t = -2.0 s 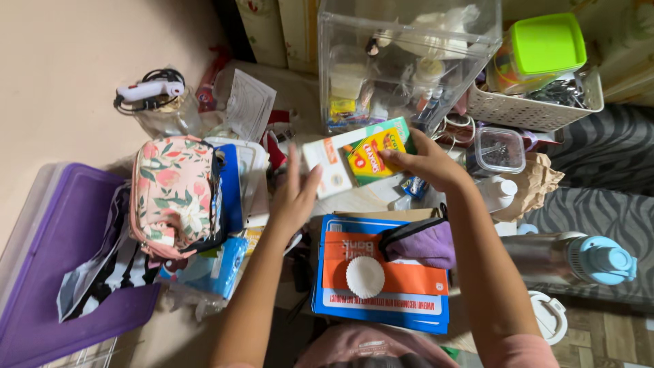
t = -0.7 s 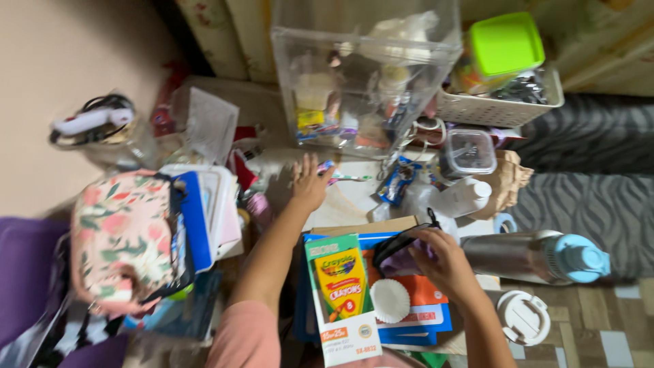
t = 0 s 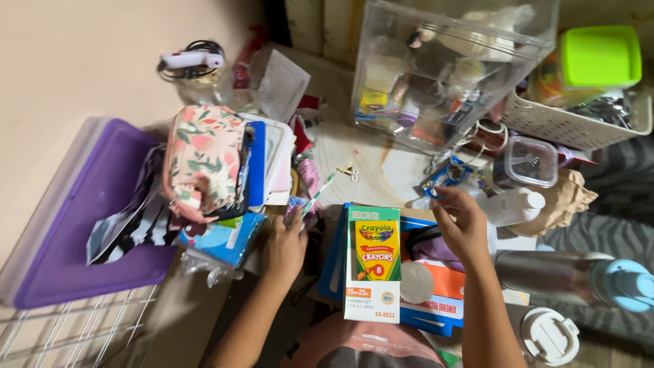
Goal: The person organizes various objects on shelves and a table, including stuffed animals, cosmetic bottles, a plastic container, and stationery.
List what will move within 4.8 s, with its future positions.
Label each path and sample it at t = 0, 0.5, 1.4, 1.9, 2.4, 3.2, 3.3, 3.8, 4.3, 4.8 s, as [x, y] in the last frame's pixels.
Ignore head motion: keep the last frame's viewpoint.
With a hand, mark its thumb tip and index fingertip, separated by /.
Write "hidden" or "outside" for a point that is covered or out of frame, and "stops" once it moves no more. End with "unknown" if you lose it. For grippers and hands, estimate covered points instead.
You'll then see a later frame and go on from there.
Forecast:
purple cloth with black trim: [434, 248] [434, 248] [434, 248] [434, 248] [434, 248] [432, 255] [430, 256] [428, 264] stops
patterned pencil with small colorful packet: [305, 204] [298, 211] [290, 218] stops
clear acrylic cabinet door: [434, 87] [422, 95] [435, 90] [425, 86] [369, 92] [324, 128] [325, 128] [322, 119] stops
small black and white figurine: [420, 36] [420, 36] [420, 36] [420, 36] [420, 36] [420, 36] [420, 36] [420, 36] [402, 35] [409, 47]
left hand: [305, 233]/[301, 206] [289, 246]/[288, 216] [424, 167]/[411, 111] [384, 142]/[399, 112] [356, 129]/[371, 101] [321, 203]/[284, 174] [323, 202]/[286, 178] [366, 209]/[372, 201] [371, 261]/[376, 248] [371, 257]/[376, 243]
right hand: [435, 203]/[438, 190] [446, 154]/[465, 138] [378, 196]/[385, 188] [388, 211]/[389, 211] [389, 214]/[387, 212] [431, 260]/[437, 234] [436, 274]/[439, 242] [424, 198]/[434, 169] [396, 55]/[396, 35] [412, 66]/[411, 48]

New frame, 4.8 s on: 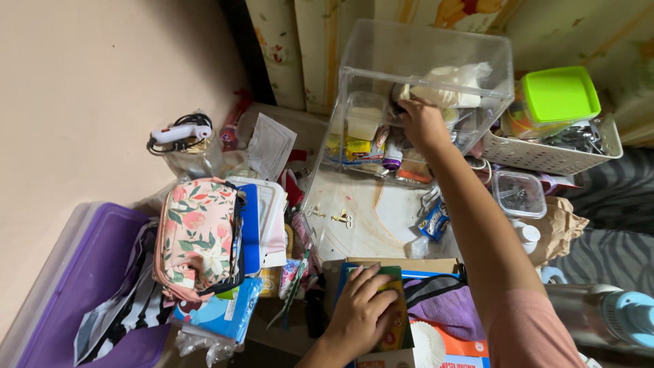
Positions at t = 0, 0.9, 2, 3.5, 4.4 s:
Crayola crayon box with white and green carton: [392, 317] [392, 317] [392, 317] [386, 327] [378, 293]
purple cloth with black trim: [443, 307] [443, 307] [443, 307] [443, 307] [451, 287]
small black and white figurine: [400, 100] [395, 106] [366, 250] [366, 250] hidden
white plush toy: [452, 86] [452, 86] [455, 86] [398, 226] [398, 226]
stack of blue and orange paper pads: [431, 332] [431, 332] [431, 332] [431, 332] [422, 323]
left hand: [392, 311]/[395, 295] [396, 310]/[393, 296] [397, 308]/[399, 294] [380, 313]/[353, 275] [355, 302]/[381, 307]
right hand: [404, 115]/[401, 100] [394, 121]/[403, 100] [438, 105]/[467, 87] [442, 253]/[443, 230] [469, 325]/[461, 323]

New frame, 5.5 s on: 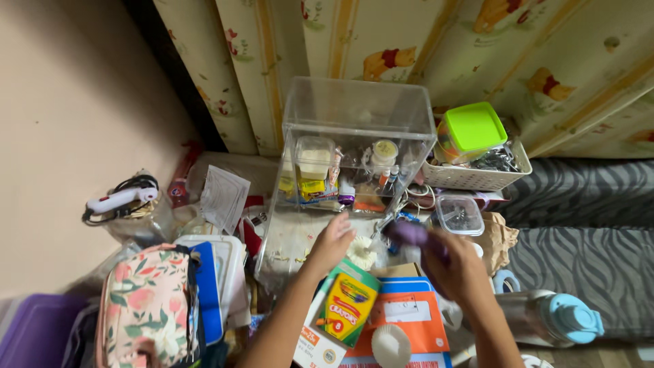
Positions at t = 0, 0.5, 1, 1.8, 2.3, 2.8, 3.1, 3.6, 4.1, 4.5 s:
purple cloth with black trim: [414, 236] [378, 135] [370, 136] [375, 123] [327, 128] [306, 138] [353, 124] [361, 143] [410, 156] [419, 155]
left hand: [354, 229]/[349, 215] [325, 163]/[328, 159] [322, 161]/[329, 159] [322, 161]/[329, 158] [324, 163]/[328, 159] [323, 167]/[327, 164] [320, 163]/[325, 158] stops
right hand: [425, 254]/[425, 234] [372, 155]/[376, 132] [374, 162]/[372, 141] [363, 142]/[365, 125] [319, 144]/[317, 121] [314, 150]/[301, 142] [346, 144]/[348, 125] [347, 152]/[352, 137] [380, 156]/[387, 154] [387, 146]/[393, 139]

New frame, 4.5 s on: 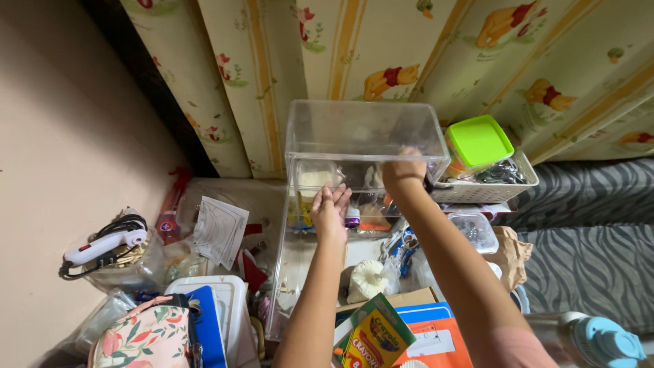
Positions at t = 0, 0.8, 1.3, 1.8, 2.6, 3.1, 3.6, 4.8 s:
purple cloth with black trim: [425, 176] [407, 143] [417, 140] [414, 149] [410, 141] [355, 153] [414, 167] [371, 164]
left hand: [326, 191]/[331, 185] [402, 139]/[393, 142] [423, 143]/[423, 149] [410, 143]/[413, 140] [393, 132]/[406, 126] [348, 152]/[354, 139] [411, 165]/[419, 158] [357, 159]/[358, 144]
right hand: [392, 168]/[398, 160] [446, 182]/[460, 145] [445, 172]/[450, 142] [446, 173]/[452, 143] [444, 173]/[452, 143] [443, 173]/[450, 144] [444, 175]/[450, 146] [444, 178]/[452, 148]

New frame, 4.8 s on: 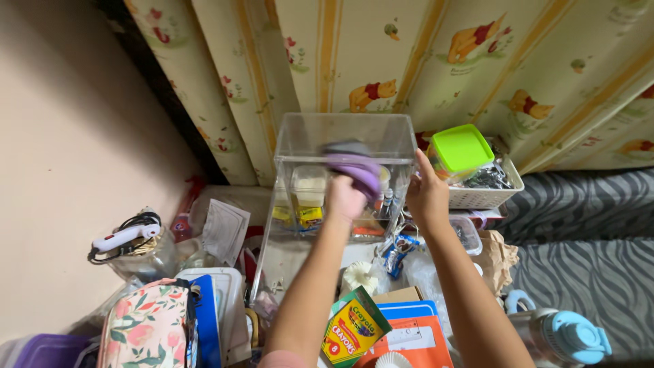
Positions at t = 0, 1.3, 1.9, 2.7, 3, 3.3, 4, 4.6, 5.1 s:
purple cloth with black trim: [355, 168] [334, 189] [369, 154] [340, 153] [283, 170] [283, 186] [310, 177] [325, 207] [329, 207]
clear acrylic cabinet door: [268, 235] [268, 235] [268, 235] [245, 239] [252, 226] [260, 227] stops
left hand: [341, 164]/[342, 150] [331, 186]/[328, 170] [320, 214]/[316, 198] [277, 260]/[271, 226] [257, 254]/[246, 224] [258, 267]/[258, 228] [263, 263]/[262, 226] stops
right hand: [414, 178]/[418, 150] [411, 180]/[418, 151] [356, 171]/[365, 153] [333, 171]/[338, 161] [282, 159]/[283, 153] [283, 170]/[280, 159] [322, 202]/[315, 189] [337, 198]/[334, 189] [342, 193]/[339, 186]

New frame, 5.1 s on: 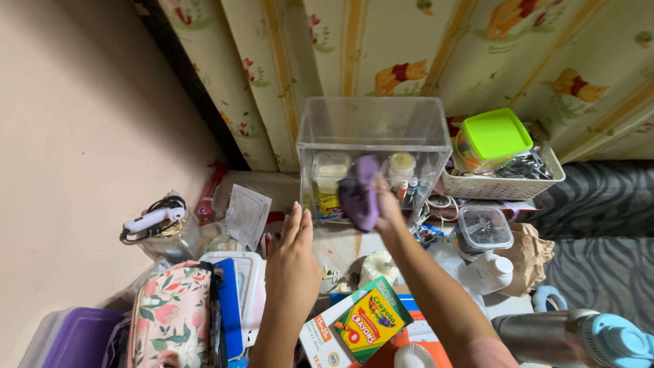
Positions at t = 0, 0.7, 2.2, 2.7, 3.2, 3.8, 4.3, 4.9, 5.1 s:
purple cloth with black trim: [360, 193] [372, 187] [369, 147] [380, 172] [385, 270] stops
small translucent container with white contents: [330, 172] [330, 172] [330, 172] [330, 172] [330, 172] [328, 176] [348, 222] [325, 152] [323, 144]
right hand: [375, 179]/[371, 172] [384, 172]/[379, 164] [368, 168]/[362, 158] [389, 189]/[376, 177] [375, 230]/[374, 227] [341, 178]/[341, 184] [380, 221]/[372, 227] [348, 152]/[346, 156] [344, 150]/[342, 157]

